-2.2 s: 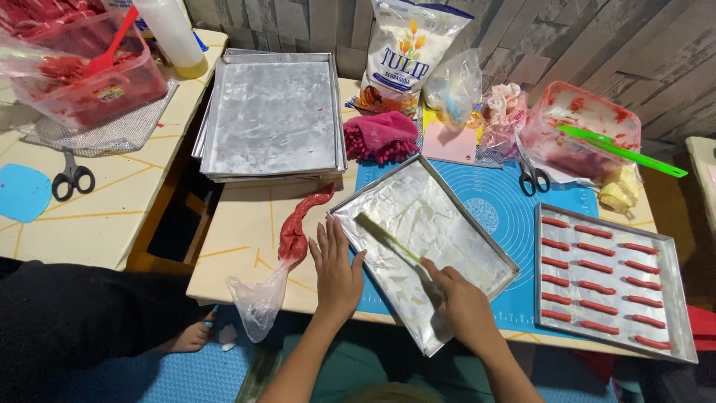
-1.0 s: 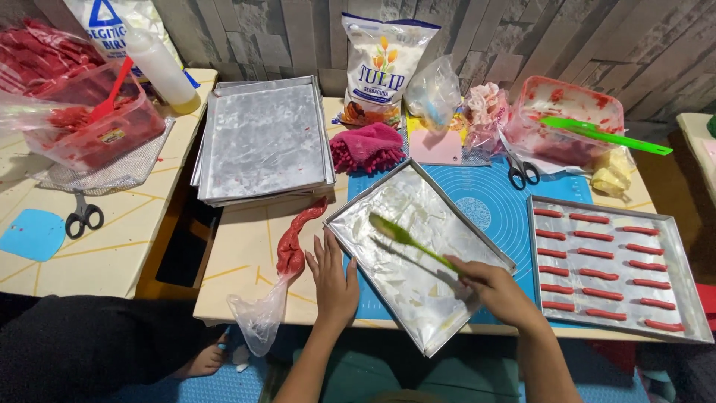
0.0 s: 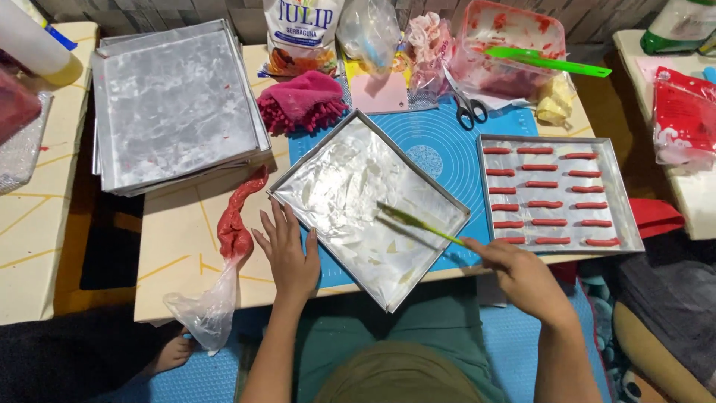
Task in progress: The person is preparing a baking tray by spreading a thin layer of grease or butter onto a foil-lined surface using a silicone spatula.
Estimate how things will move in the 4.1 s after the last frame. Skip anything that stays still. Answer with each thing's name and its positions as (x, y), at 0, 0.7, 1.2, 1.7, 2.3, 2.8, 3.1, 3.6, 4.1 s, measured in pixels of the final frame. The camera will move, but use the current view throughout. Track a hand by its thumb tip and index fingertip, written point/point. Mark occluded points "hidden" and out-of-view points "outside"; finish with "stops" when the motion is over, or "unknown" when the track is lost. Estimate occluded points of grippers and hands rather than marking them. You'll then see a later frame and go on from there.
greased metal baking tray: (369, 208) (369, 208) (369, 208) (369, 208) (377, 220) (387, 210) (390, 210) (378, 204) (378, 204)
lime green silicone spatula: (425, 226) (418, 271) (498, 141) (505, 70) (513, 56) stops
left hand: (313, 230)/(289, 205) (311, 230)/(285, 203) (300, 237)/(295, 238) (294, 237)/(289, 227) (290, 234)/(289, 214) (320, 211)/(294, 177) (333, 132)/(325, 110) (316, 124)/(319, 113) (314, 123)/(315, 111)
right hand: (499, 268)/(462, 244) (480, 292)/(451, 273) (515, 184)/(513, 155) (516, 65)/(503, 74) (454, 188)/(451, 193) (436, 188)/(432, 191) (383, 75)/(367, 71) (376, 59)/(379, 45) (382, 53)/(386, 52)

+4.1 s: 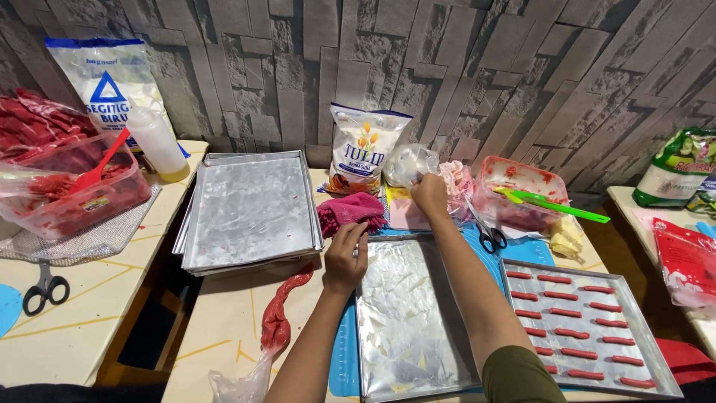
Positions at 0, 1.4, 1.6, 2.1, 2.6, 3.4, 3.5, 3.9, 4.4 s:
light blue plastic spoon: hidden (457, 301) (449, 321) (403, 287) (443, 260) (431, 183) (422, 176) (415, 173) (437, 178)
left hand: (366, 234)/(367, 225) (348, 236)/(357, 223) (348, 235)/(356, 223) (344, 234)/(353, 221) (346, 233)/(354, 221) (361, 238)/(363, 227) stops
right hand: (417, 185)/(419, 184) (474, 318)/(471, 305) (466, 337)/(462, 324) (422, 300)/(416, 285) (466, 278)/(455, 262) (431, 191)/(432, 182) (423, 183)/(424, 173) (415, 173)/(415, 168) (440, 184)/(442, 179)

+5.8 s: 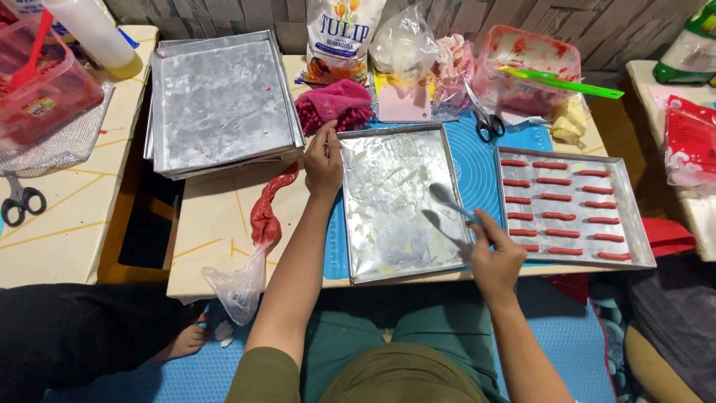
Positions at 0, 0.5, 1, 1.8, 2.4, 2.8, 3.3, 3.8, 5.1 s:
light blue plastic spoon: (454, 205) (446, 159) (414, 54) (433, 45) (459, 160) (473, 205) (418, 229) (431, 80) (408, 55)
left hand: (330, 133)/(336, 121) (343, 134)/(344, 127) (344, 129)/(346, 133) (343, 127)/(348, 126) (338, 128)/(345, 128) (335, 130)/(340, 130) (330, 131)/(338, 129) (332, 130)/(336, 127) (285, 221)/(255, 199)
right hand: (476, 228)/(473, 213) (466, 173)/(465, 160) (415, 60)/(416, 50) (427, 56)/(431, 49) (481, 176)/(478, 162) (494, 225)/(488, 209) (439, 243)/(437, 228) (436, 87)/(437, 84) (458, 214)/(467, 190)

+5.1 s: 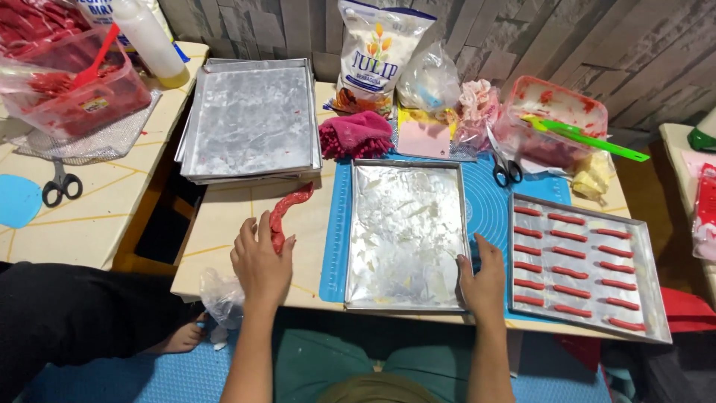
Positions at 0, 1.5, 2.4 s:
left hand: (291, 239)/(267, 215) (342, 243)/(330, 216) (344, 235)/(339, 209)

